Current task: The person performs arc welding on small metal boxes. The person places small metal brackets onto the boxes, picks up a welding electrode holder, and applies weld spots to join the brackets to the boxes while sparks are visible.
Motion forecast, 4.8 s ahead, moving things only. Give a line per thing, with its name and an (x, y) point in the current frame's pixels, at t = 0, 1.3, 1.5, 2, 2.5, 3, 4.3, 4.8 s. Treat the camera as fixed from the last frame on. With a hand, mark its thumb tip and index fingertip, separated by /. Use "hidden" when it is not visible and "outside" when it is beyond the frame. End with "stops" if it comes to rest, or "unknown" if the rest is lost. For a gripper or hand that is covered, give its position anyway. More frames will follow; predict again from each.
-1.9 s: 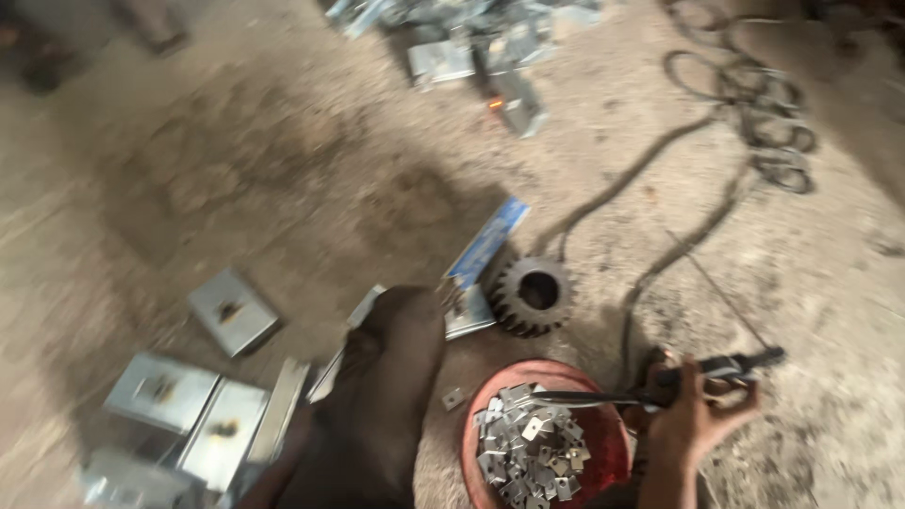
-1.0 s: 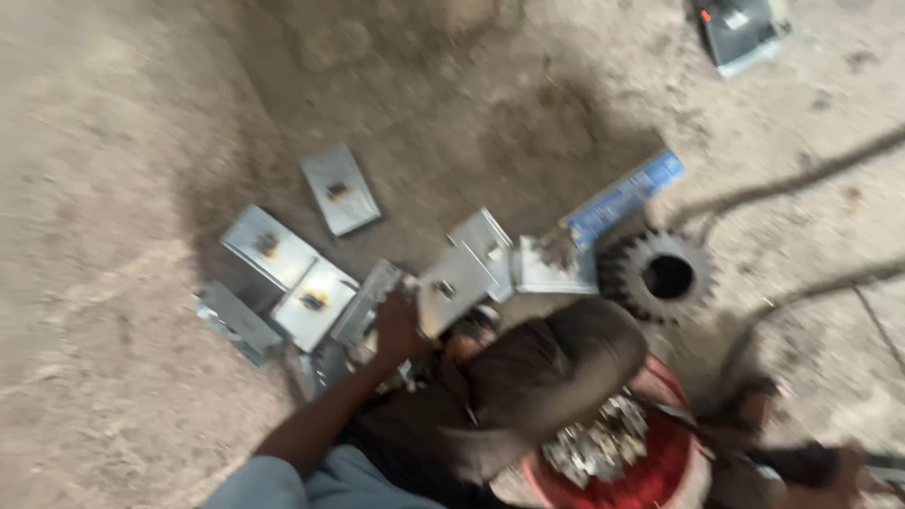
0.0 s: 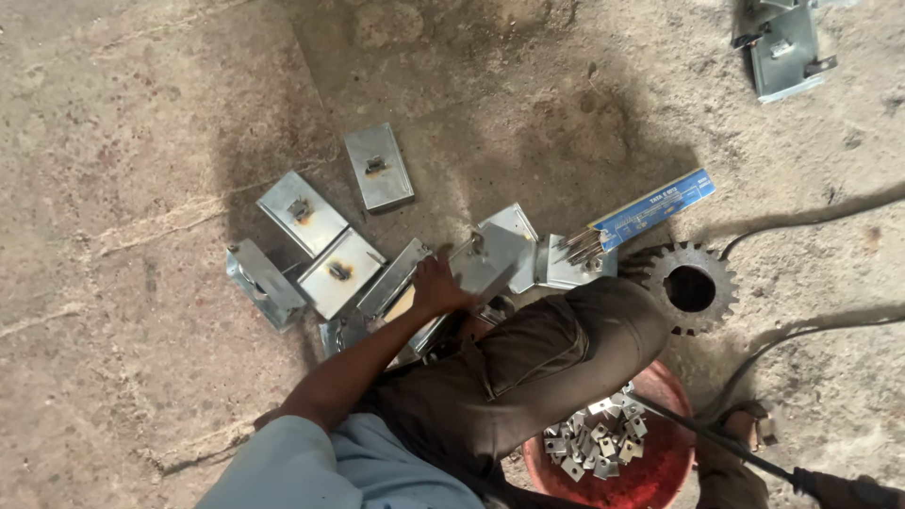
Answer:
black welding electrode holder with rod: (848, 491) outside outside outside outside (827, 465) (732, 360) (722, 356)
galvanized metal box: (482, 260) (678, 278) (662, 276) (682, 285) stops
small metal bracket with hole: hidden hidden hidden hidden hidden (571, 269) (673, 235) (675, 238)
left hand: (481, 298)/(447, 243) (659, 331)/(636, 280) (644, 331)/(628, 281) (554, 385)/(565, 371) (567, 385)/(563, 377) (576, 270)/(575, 263) (666, 233)/(661, 229) (666, 235)/(661, 232)
right hand: (866, 453)/outside outside outside outside (849, 489)/outside (792, 434)/(830, 474) (682, 339)/(767, 378) (675, 335)/(762, 376)

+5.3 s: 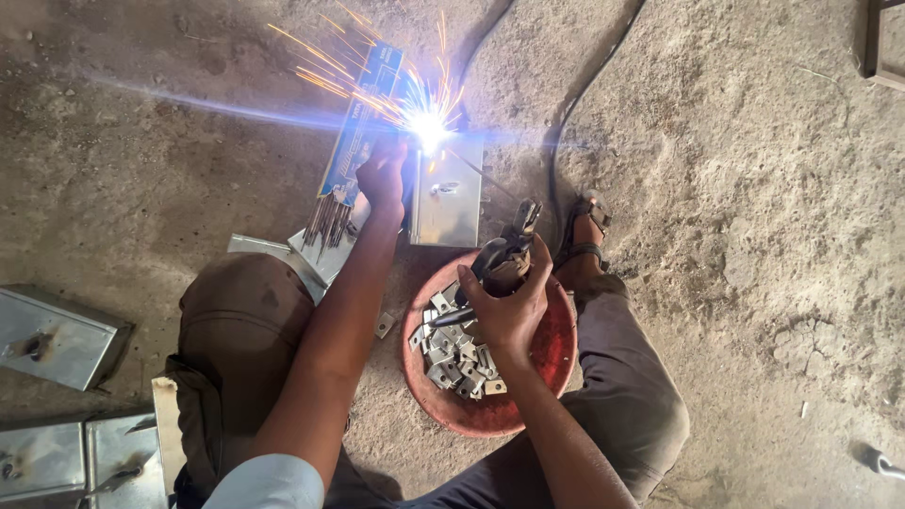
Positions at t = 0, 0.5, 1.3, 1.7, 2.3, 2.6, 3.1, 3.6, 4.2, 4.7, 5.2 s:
black welding electrode holder with rod: (502, 250) (508, 250) (514, 251) (512, 252) (553, 243) (550, 241) (515, 252) (473, 247) stops
galvanized metal box: (447, 191) (447, 191) (447, 191) (447, 191) (447, 191) (447, 191) (391, 165) (379, 155) stops
small metal bracket with hole: (414, 141) hidden hidden hidden (408, 137) (400, 139) (422, 127) (421, 126) hidden hidden (414, 123)
left hand: (404, 149)/(398, 148) (405, 151)/(400, 151) (407, 149)/(403, 148) (411, 150)/(409, 149) (396, 149)/(393, 153) (396, 219)/(393, 230) (354, 145)/(344, 154) (321, 115)/(331, 129) (317, 122)/(323, 126) (307, 122)/(312, 122) (317, 122)/(324, 128)
right hand: (463, 271)/(534, 237) (470, 271)/(538, 239) (485, 271)/(538, 245) (484, 271)/(534, 244) (503, 258)/(572, 242) (505, 248)/(579, 234) (473, 268)/(550, 241) (440, 276)/(501, 228) (437, 273)/(496, 224) (433, 272)/(492, 221) (435, 268)/(501, 223)

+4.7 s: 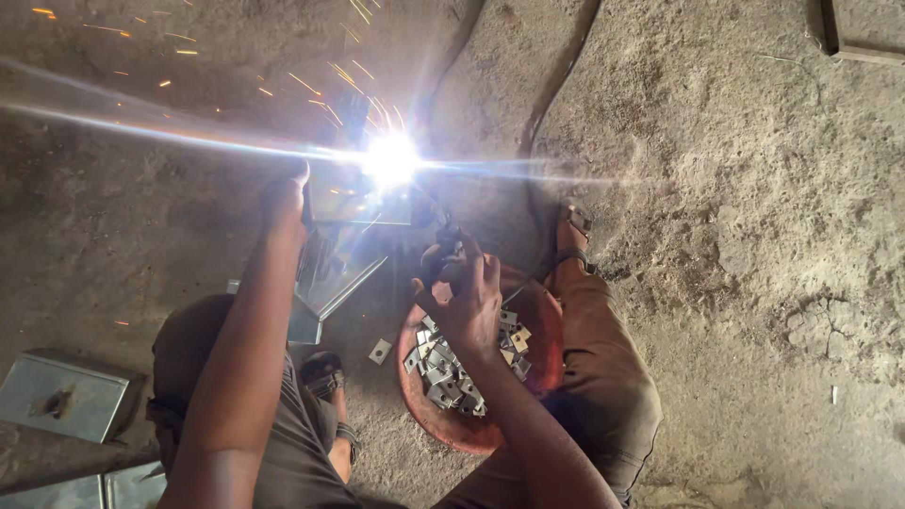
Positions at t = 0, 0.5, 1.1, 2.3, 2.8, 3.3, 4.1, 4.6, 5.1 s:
black welding electrode holder with rod: (447, 254) (451, 251) (450, 260) (688, 237) (762, 303) (763, 303) (748, 297) (746, 300) (752, 306)
galvanized metal box: (361, 187) (356, 187) (356, 189) (407, 211) (440, 219) (458, 227) stops
small metal bracket with hole: hidden (396, 153) hidden (451, 231) (470, 260) (483, 259) stops
left hand: (302, 165)/(308, 164) (310, 164)/(318, 168) (310, 161)/(315, 172) (389, 189)/(379, 179) (422, 193)/(416, 163) (368, 234)/(347, 230) (463, 367)/(463, 361) (456, 316)/(458, 316) (459, 414)/(471, 371)
right hand: (420, 285)/(466, 230) (420, 281)/(475, 231) (420, 280)/(447, 253) (635, 239)/(728, 246) (740, 297)/(799, 308) (726, 292)/(803, 308) (714, 288)/(794, 304) (721, 291)/(797, 304) (736, 296)/(803, 308)

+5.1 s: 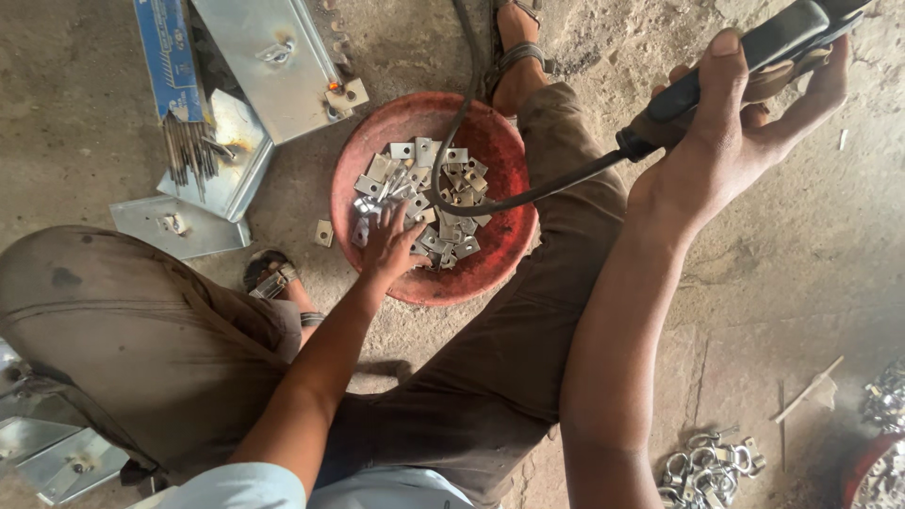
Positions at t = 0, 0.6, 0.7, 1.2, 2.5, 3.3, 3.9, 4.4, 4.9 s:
black welding electrode holder with rod: (749, 59) (763, 69) (762, 70) (809, 141) (787, 131) (774, 113) (754, 50) (404, 37) (343, 104)
small metal bracket with hole: hidden hidden hidden hidden hidden hidden (381, 174) (203, 16) outside
left hand: (425, 263)/(425, 217) (393, 179)/(400, 164) (393, 182)/(398, 171) (420, 208)/(394, 177) (479, 243)/(462, 212) (421, 185)/(404, 168) (375, 168)/(370, 169) (186, 25)/(205, 34) (206, 9)/(211, 17)
right hand: (725, 50)/(831, 41) (758, 56)/(852, 43) (758, 62)/(842, 51) (882, 133)/(863, 128) (858, 110)/(834, 105) (832, 72)/(812, 97) (750, 36)/(842, 15) (355, 89)/(442, 12) (305, 138)/(374, 61)

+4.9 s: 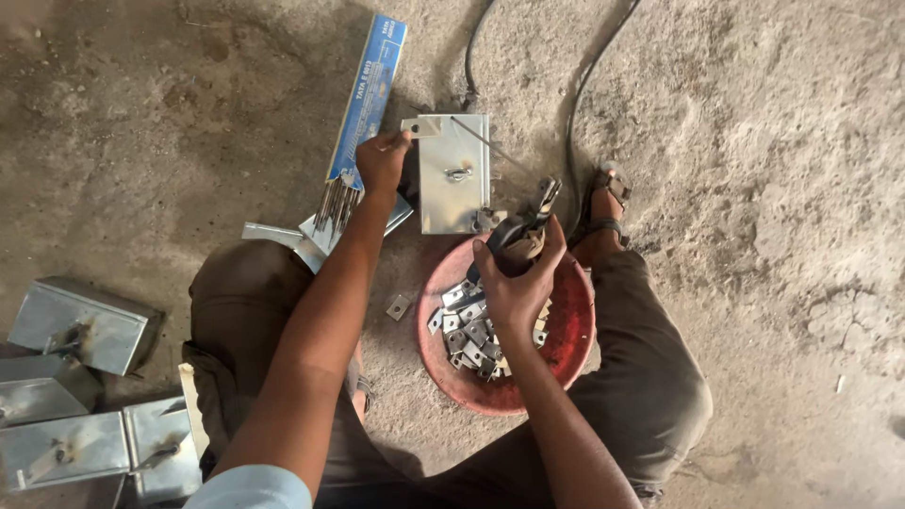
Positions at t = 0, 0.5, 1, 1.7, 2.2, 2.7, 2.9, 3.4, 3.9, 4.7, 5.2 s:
black welding electrode holder with rod: (519, 233) (525, 229) (517, 229) (517, 230) (514, 229) (510, 228) (509, 231) (507, 229) (507, 226) (514, 217) (519, 212)
right hand: (479, 244)/(553, 216) (480, 240)/(557, 213) (474, 243)/(550, 215) (475, 244)/(550, 215) (473, 244)/(549, 214) (470, 245)/(546, 213) (468, 248)/(542, 216) (465, 245)/(541, 213) (466, 249)/(530, 210) (481, 243)/(538, 203) (483, 236)/(542, 202)

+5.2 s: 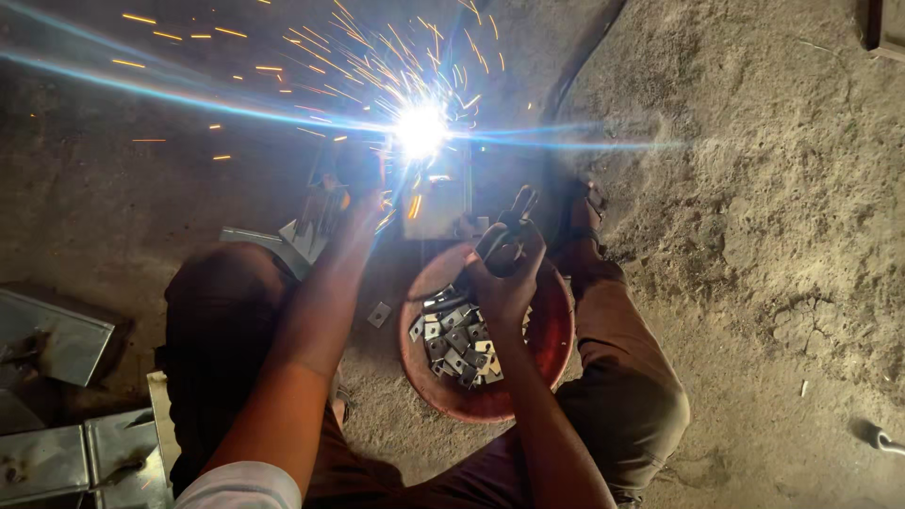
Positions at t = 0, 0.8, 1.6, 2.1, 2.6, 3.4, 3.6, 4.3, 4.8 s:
black welding electrode holder with rod: (505, 232) (552, 228) (541, 230) (476, 242) (468, 244) (467, 244) (462, 251) (458, 243) (469, 241)
galvanized metal box: (437, 184) (437, 184) (429, 169) (385, 172) (382, 175) (385, 169) (385, 169) (376, 168) (371, 165)
small metal bracket with hole: (474, 226) (474, 226) (427, 206) (349, 207) (346, 209) (352, 207) (350, 206) (344, 204) (339, 201)
small metal bracket with hole: hidden (401, 135) (412, 140) (420, 144) (420, 140) (420, 134) hidden hidden hidden
left hand: (399, 149)/(392, 150) (387, 144)/(383, 151) (410, 172)/(381, 146) (347, 125)/(328, 136) (344, 124)/(313, 122) (349, 121)/(327, 130) (353, 116)/(315, 113) (344, 118)/(310, 82) (342, 120)/(312, 99)
right hand: (471, 254)/(526, 222) (505, 248)/(583, 226) (497, 251)/(569, 229) (443, 267)/(504, 222) (439, 266)/(490, 222) (435, 268)/(492, 225) (432, 270)/(487, 225) (429, 265)/(455, 249) (437, 249)/(489, 222)

